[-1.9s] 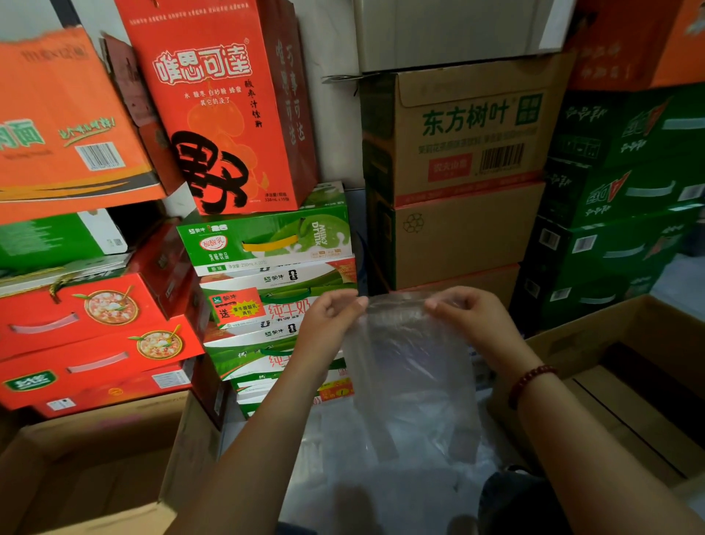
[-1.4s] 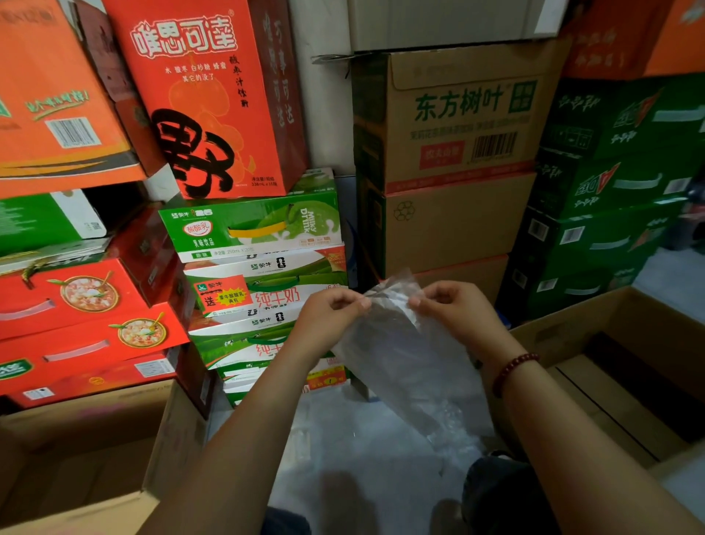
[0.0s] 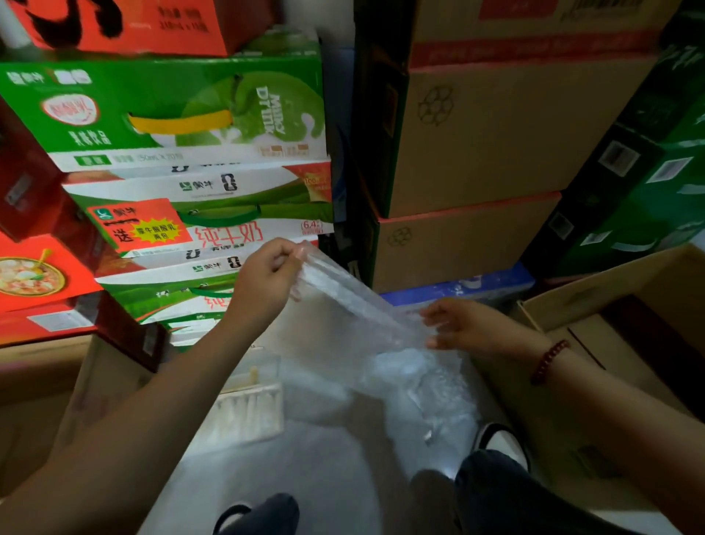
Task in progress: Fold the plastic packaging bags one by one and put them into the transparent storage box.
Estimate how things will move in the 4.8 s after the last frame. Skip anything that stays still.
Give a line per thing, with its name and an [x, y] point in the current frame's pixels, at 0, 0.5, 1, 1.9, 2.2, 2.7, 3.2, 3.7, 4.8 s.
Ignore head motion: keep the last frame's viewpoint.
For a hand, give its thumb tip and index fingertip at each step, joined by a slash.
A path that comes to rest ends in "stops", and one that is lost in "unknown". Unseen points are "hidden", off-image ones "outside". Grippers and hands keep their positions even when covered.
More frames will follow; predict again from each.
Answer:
clear plastic bag: [342, 320] [380, 348] [397, 342] [390, 333] [390, 329] [390, 323] [396, 331] [415, 364] [398, 338]
left hand: [298, 250]/[302, 264] [369, 273]/[366, 295] [355, 317]/[359, 317] [354, 318]/[355, 298] [353, 322]/[361, 305] [340, 282]/[345, 301] [335, 273]/[340, 291] [375, 306]/[378, 320] [391, 316]/[386, 311]
right hand: [423, 345]/[418, 319] [402, 334]/[392, 336] [426, 312]/[419, 316] [428, 320]/[424, 302] [431, 319]/[427, 306] [442, 294]/[443, 306] [451, 285]/[451, 294] [442, 295]/[443, 307] [398, 334]/[403, 337]

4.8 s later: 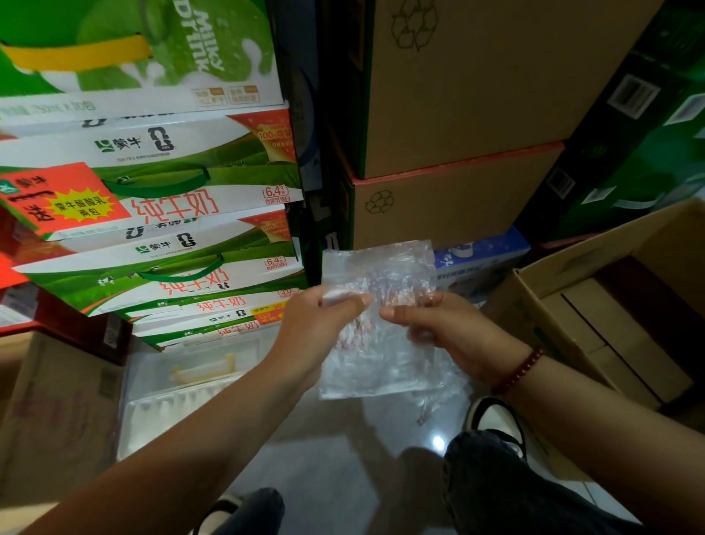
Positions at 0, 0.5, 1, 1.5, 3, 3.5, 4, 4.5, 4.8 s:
clear plastic bag: [379, 320] [395, 323] [402, 311] [380, 284] [376, 261] [367, 282] [380, 279] [358, 265] [351, 272]
left hand: [370, 296]/[364, 290] [374, 287]/[384, 295] [362, 311]/[377, 296] [330, 284]/[354, 276] [350, 265]/[356, 256] [357, 288]/[358, 297] [361, 281]/[368, 292] [352, 265]/[334, 246] [350, 268]/[335, 238]
right hand: [377, 317]/[386, 317] [380, 310]/[378, 306] [391, 302]/[382, 293] [430, 292]/[416, 282] [397, 290]/[395, 243] [401, 273]/[402, 252] [399, 283]/[390, 295] [386, 273]/[383, 290] [382, 273]/[383, 295]

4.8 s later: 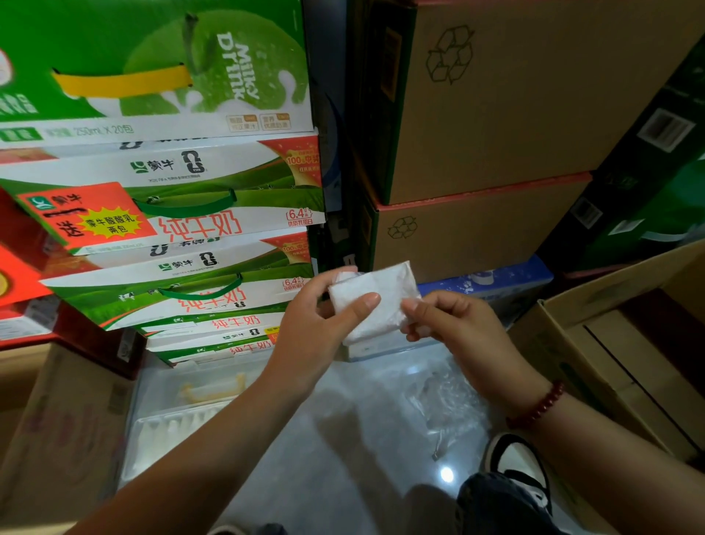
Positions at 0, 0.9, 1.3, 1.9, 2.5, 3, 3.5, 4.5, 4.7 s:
clear plastic bag: [374, 300] [396, 328] [390, 328] [347, 314] [306, 298] [284, 323] [272, 348] [230, 387] [217, 392]
left hand: [376, 297]/[359, 265] [384, 304]/[384, 308] [379, 318]/[379, 311] [341, 302]/[349, 310] [295, 296]/[298, 313] [275, 320]/[286, 329] [262, 340]/[273, 343] [218, 376]/[223, 371] [206, 383]/[209, 374]
right hand: [407, 302]/[406, 324] [408, 290]/[410, 293] [398, 288]/[405, 292] [356, 298]/[359, 310] [314, 286]/[312, 304] [296, 312]/[303, 335] [283, 339]/[293, 364] [232, 371]/[233, 375] [223, 375]/[226, 384]

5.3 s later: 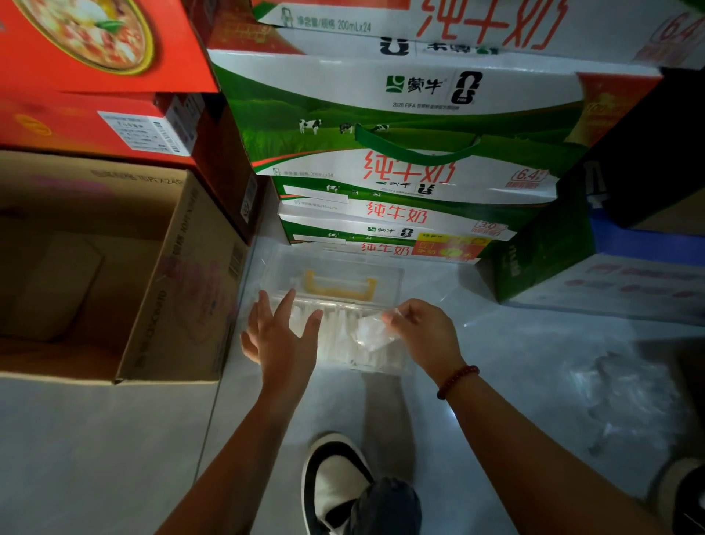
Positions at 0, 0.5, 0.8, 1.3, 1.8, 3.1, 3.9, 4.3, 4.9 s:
clear plastic bag: [376, 330] [439, 334] [440, 337] [382, 354] [405, 352] [394, 343] [397, 338] [398, 338] hidden
transparent storage box with yellow handle: [336, 314] [394, 320] [403, 320] stops
left hand: [317, 309]/[294, 290] [378, 334]/[349, 299] [364, 335]/[354, 314] [377, 350]/[375, 332] [393, 354]/[389, 343] [402, 354]/[389, 341] [402, 341]/[386, 339] [396, 328]/[381, 319] [454, 328]/[441, 304]
right hand: [389, 313]/[396, 326] [453, 316]/[457, 330] [453, 317]/[455, 329] [379, 337]/[383, 337] [409, 333]/[405, 329] [398, 322]/[395, 320] [402, 320]/[397, 327] [404, 316]/[398, 309] [473, 333]/[469, 316]

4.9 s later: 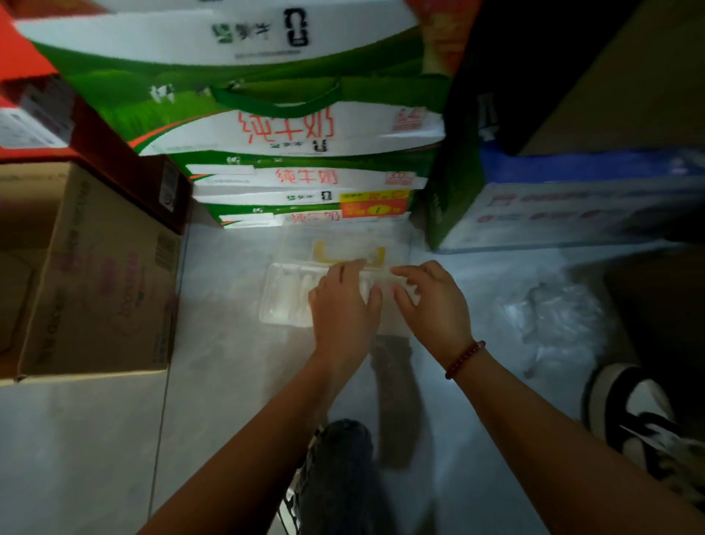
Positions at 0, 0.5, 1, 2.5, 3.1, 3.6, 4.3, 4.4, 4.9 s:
crumpled clear plastic bag: [556, 320] [556, 320] [538, 310] hidden hidden hidden hidden hidden hidden
left hand: [375, 280]/[363, 259] [520, 310]/[504, 288] [545, 310]/[517, 292] unknown
right hand: [395, 282]/[393, 267] [554, 321]/[574, 298] [542, 322]/[550, 306] unknown

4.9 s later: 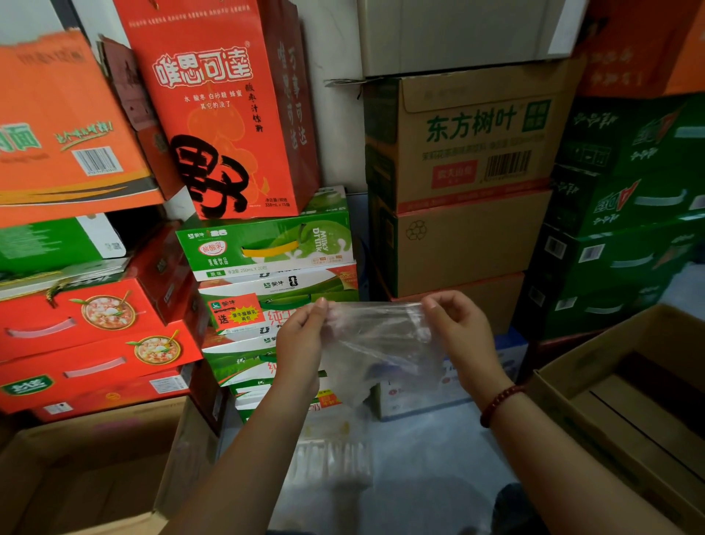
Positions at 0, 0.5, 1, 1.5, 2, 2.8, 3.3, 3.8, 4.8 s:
crumpled clear plastic bag: [377, 351] [367, 360] [378, 359] [384, 382] [388, 384] [409, 369] [406, 361] [389, 391] [375, 357]
left hand: [321, 299]/[335, 305] [302, 296]/[322, 299] [306, 298]/[319, 303] [355, 308]/[364, 314] [363, 337]/[364, 329] [311, 325]/[312, 320] [306, 321]/[309, 313] [379, 326]/[386, 315] [316, 290]/[329, 316]
right hand: [425, 301]/[420, 305] [405, 307]/[396, 319] [422, 299]/[414, 309] [374, 332]/[370, 312] [406, 310]/[404, 316] [463, 285]/[454, 304] [469, 278]/[458, 290] [397, 305]/[391, 311] [414, 294]/[401, 311]

